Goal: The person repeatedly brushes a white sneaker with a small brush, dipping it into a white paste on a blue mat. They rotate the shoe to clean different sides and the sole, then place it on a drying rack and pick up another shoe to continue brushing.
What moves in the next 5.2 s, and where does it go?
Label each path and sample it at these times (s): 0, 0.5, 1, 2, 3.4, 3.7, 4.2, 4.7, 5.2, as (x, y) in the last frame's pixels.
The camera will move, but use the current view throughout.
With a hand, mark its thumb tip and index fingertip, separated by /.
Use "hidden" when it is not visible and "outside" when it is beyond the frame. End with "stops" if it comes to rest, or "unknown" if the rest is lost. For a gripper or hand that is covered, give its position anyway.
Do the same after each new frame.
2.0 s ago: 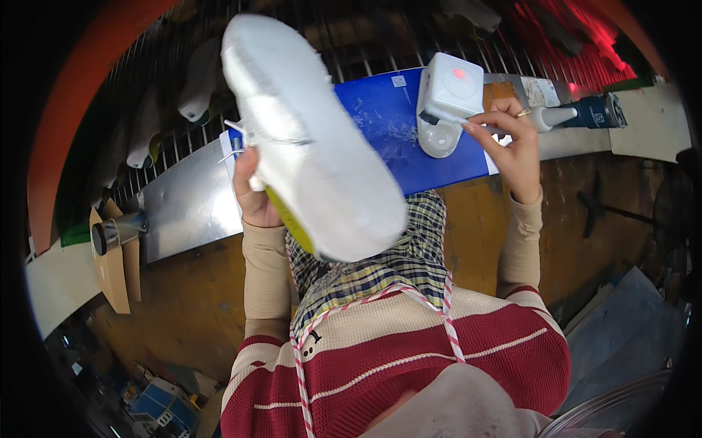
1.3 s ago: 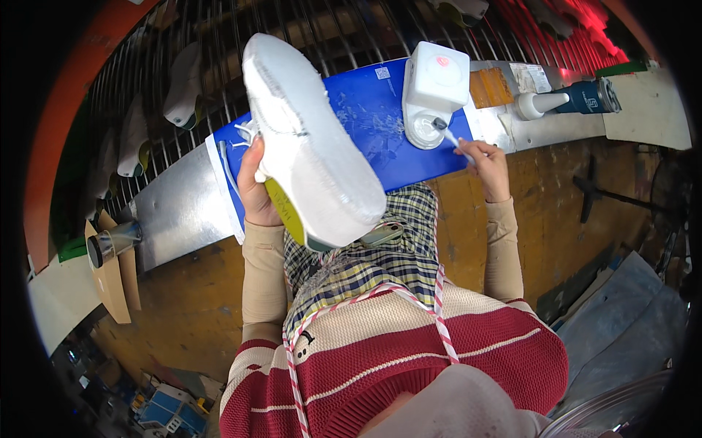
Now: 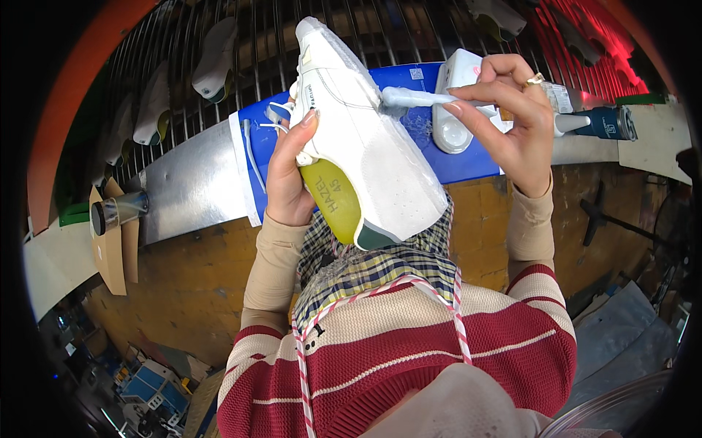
white sneaker with green heel on a yellow-green last: (362, 142) (359, 152) (375, 169) (366, 214) (326, 127) (315, 80) (328, 27) (318, 2) (316, 9)
small white brush with black bristles: (426, 99) (443, 139) (441, 135) (348, 176) (367, 31) (432, 103) (437, 117) (411, 123) (391, 105)
left hand: (300, 118)/(324, 95) (301, 118)/(331, 102) (328, 127)/(384, 119) (388, 187)/(433, 218) (310, 119)/(343, 106) (316, 81)/(343, 71) (317, 43)/(337, 32) (310, 26)/(318, 16) (327, 62)/(323, 62)
right hand: (450, 109)/(457, 92) (461, 139)/(466, 116) (466, 131)/(459, 92) (374, 159)/(335, 130) (392, 43)/(407, 29) (442, 117)/(451, 103) (450, 133)/(452, 126) (425, 138)/(421, 125) (405, 114)/(402, 104)

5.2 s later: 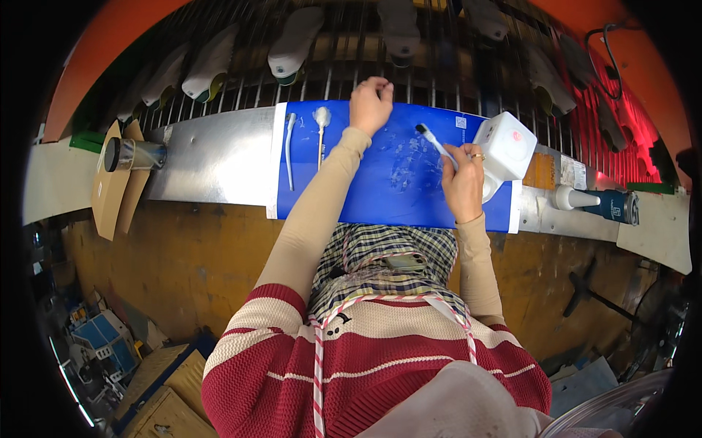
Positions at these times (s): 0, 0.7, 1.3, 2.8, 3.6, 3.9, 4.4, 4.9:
small white brush with black bristles: (438, 145) (441, 136) (448, 129) (466, 132) (433, 107) (454, 114) (457, 115) (470, 97)
left hand: (389, 86)/(384, 84) (382, 105)/(390, 100) (381, 104)/(390, 99) stops
right hand: (448, 157)/(447, 147) (456, 139)/(455, 138) (459, 144)/(458, 135) (473, 138)/(474, 131) (419, 97)/(419, 96) (462, 110)/(459, 112) (459, 113)/(455, 112) (473, 97)/(471, 107)

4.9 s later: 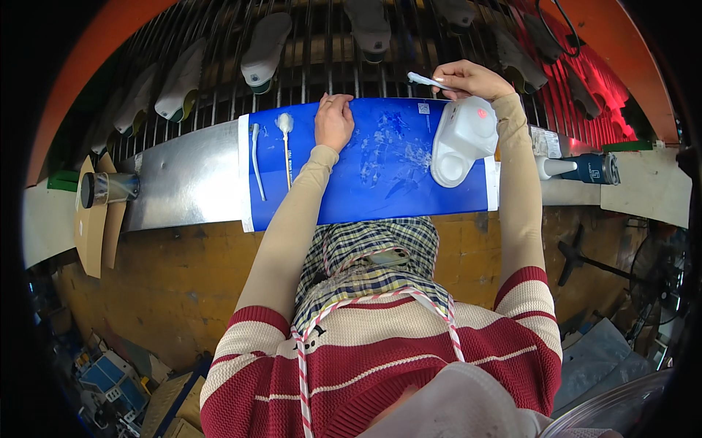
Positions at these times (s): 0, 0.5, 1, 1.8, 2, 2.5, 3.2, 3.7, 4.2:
white sneaker with green heel on a yellow-green last: (265, 50) (265, 50) (265, 50) (265, 50) (273, 36) (231, 71) (266, 175) (291, 119) (266, 152)
small white brush with black bristles: (433, 83) (413, 107) (417, 100) (427, 116) (426, 158) (380, 176) (431, 141) (472, 184) (471, 182)
left hand: (344, 103)/(350, 98) (344, 103)/(350, 98) (343, 103)/(349, 97) (328, 64)/(327, 57) (299, 42)/(283, 36) (214, 76)/(224, 64) (235, 217)/(238, 170) (231, 176)/(264, 121) (292, 182)/(277, 131)
right hand: (436, 82)/(436, 93) (418, 103)/(421, 101) (421, 95)/(427, 99) (416, 138)/(413, 134) (405, 172)/(403, 172) (364, 164)/(342, 185) (387, 139)/(369, 131) (476, 193)/(478, 187) (469, 187)/(473, 184)

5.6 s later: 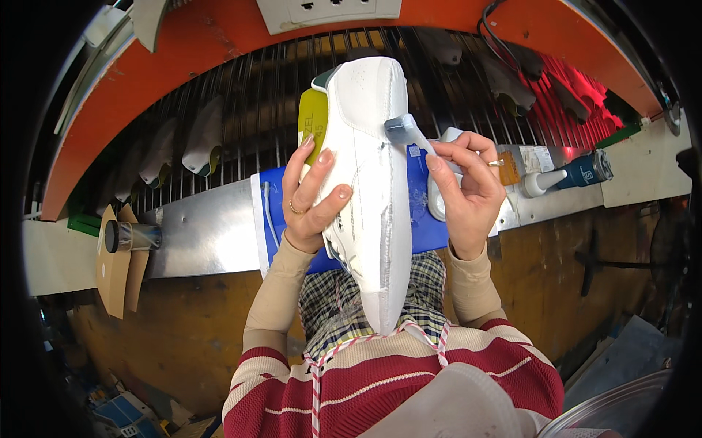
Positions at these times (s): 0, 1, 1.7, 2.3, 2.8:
white sneaker with green heel on a yellow-green last: (364, 181) (364, 185) (344, 168) (345, 177) (337, 172)
small white brush with black bristles: (419, 139) (435, 142) (416, 167) (415, 119) (418, 174)
left hand: (357, 192)/(351, 186) (356, 197)/(362, 199) (344, 171)/(344, 158) (346, 184)/(349, 173) (340, 172)/(338, 158)
right hand: (425, 161)/(432, 142) (450, 150)/(458, 130) (416, 187)/(419, 174) (431, 136)/(438, 121) (428, 185)/(432, 169)

